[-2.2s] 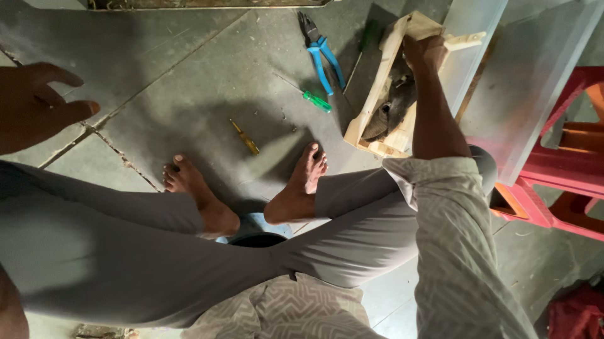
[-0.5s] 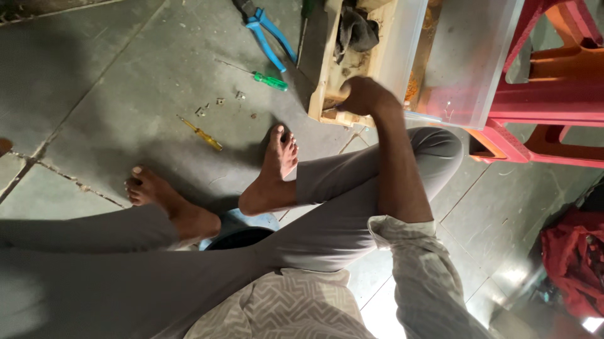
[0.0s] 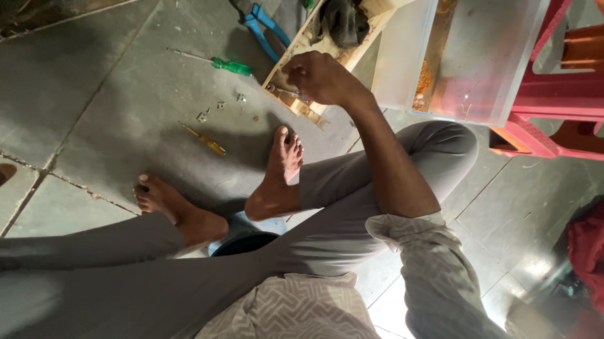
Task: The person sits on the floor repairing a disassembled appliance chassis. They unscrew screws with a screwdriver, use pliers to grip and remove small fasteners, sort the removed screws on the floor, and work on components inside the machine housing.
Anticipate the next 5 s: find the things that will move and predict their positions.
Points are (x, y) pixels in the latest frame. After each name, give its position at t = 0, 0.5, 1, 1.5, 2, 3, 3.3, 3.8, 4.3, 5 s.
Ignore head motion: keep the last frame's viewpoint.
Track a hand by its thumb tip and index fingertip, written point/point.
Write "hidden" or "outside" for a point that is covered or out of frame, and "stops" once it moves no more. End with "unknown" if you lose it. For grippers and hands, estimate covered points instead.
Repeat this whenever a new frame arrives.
wooden toolbox: (326, 52) (316, 63) (308, 69) (303, 77) (306, 82) (305, 61) (305, 61) (305, 61) (300, 62) (346, 35)
small metal clip: hidden hidden hidden hidden hidden hidden hidden (209, 74) (196, 163) (196, 163)
right hand: (298, 85)/(290, 76) (280, 157)/(267, 133) (263, 173)/(250, 147) (258, 176)/(249, 155) (261, 175)/(256, 159) (264, 119)/(274, 108) (281, 120)/(282, 108) (214, 87)/(212, 81) (256, 130)/(279, 114) (250, 115)/(258, 111)

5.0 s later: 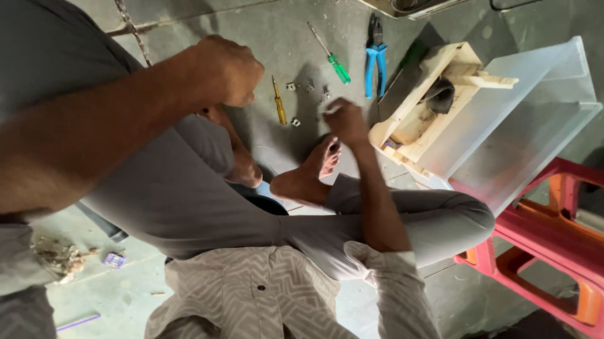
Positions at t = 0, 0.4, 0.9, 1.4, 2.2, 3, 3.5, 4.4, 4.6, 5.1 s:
small metal clip: (295, 121) (294, 127) (329, 79) (343, 80) (350, 92) (339, 93) (331, 91) (303, 125) (318, 123) (320, 89)
left hand: (246, 101)/(236, 88) (253, 102)/(248, 83) (303, 93)/(310, 72) (307, 85)/(319, 71) (304, 94)/(317, 89) (299, 87)/(307, 85) (300, 84)/(302, 78) (302, 108)/(304, 120) (311, 99)/(318, 106) (305, 63)/(314, 64)
right hand: (319, 115)/(325, 116) (293, 128)/(294, 123) (309, 88)/(317, 80) (329, 87)/(328, 77) (330, 86)/(331, 82) (318, 97)/(312, 90) (323, 97)/(319, 78) (310, 117)/(310, 107) (320, 104)/(327, 85) (327, 71)/(321, 57)

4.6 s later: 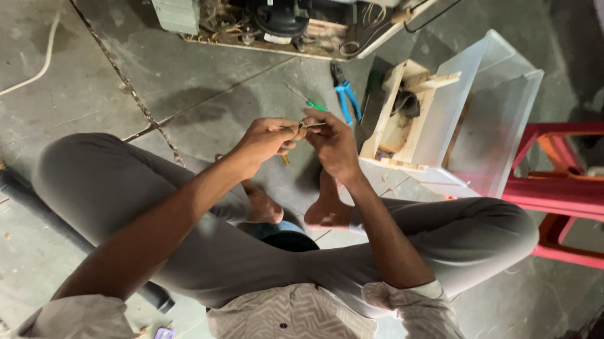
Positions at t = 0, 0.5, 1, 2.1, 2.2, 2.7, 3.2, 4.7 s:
small metal clip: (301, 125) (292, 106) (284, 104) (293, 89) (294, 83) (291, 61) (293, 58) hidden
left hand: (297, 130)/(304, 135) (284, 107)/(291, 107) (280, 106)/(283, 104) (275, 70)/(278, 55) (271, 64)/(281, 40) (271, 56)/(290, 33) (269, 61)/(290, 39) (261, 59)/(284, 43)
right hand: (305, 132)/(306, 117) (303, 108)/(295, 100) (293, 107)/(286, 97) (299, 85)/(296, 83) (297, 77)/(297, 75) (294, 55)/(293, 52) (293, 58)/(292, 59) (289, 58)/(290, 65)

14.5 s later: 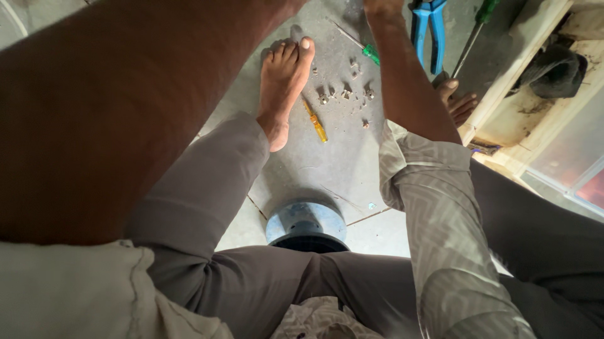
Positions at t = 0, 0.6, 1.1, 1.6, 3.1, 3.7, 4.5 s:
blue-handled pliers: (428, 17) (428, 17) (428, 17) (409, 15) (456, 102) (382, 131) (394, 128)
short green-handled screwdriver: (366, 50) (366, 50) (366, 50) hidden (361, 37) (361, 14) (359, 11)
left hand: (297, 95)/(305, 42) (293, 118)/(306, 40) (291, 124)/(309, 50) (313, 101)/(325, 31) (385, 33)/(367, 18) (378, 2)/outside outside

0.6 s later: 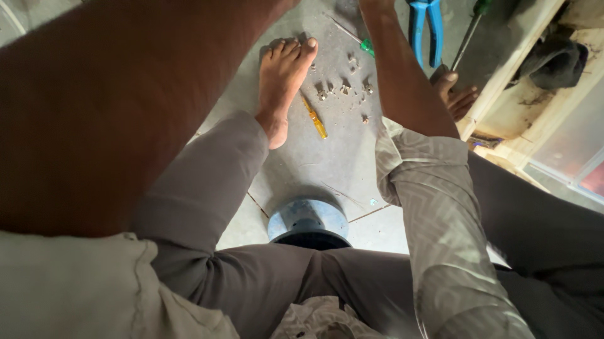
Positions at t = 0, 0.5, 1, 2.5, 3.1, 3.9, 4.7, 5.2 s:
blue-handled pliers: (425, 13) (425, 13) (408, 11) (457, 97) (383, 127) (395, 124) (395, 126) (371, 93)
short green-handled screwdriver: (363, 44) (363, 44) hidden (360, 34) (359, 10) (357, 7) (355, 6) (363, 5)
left hand: (293, 117)/(304, 38) (291, 122)/(307, 48) (312, 99)/(323, 28) (384, 29)/(366, 15) outside outside outside outside

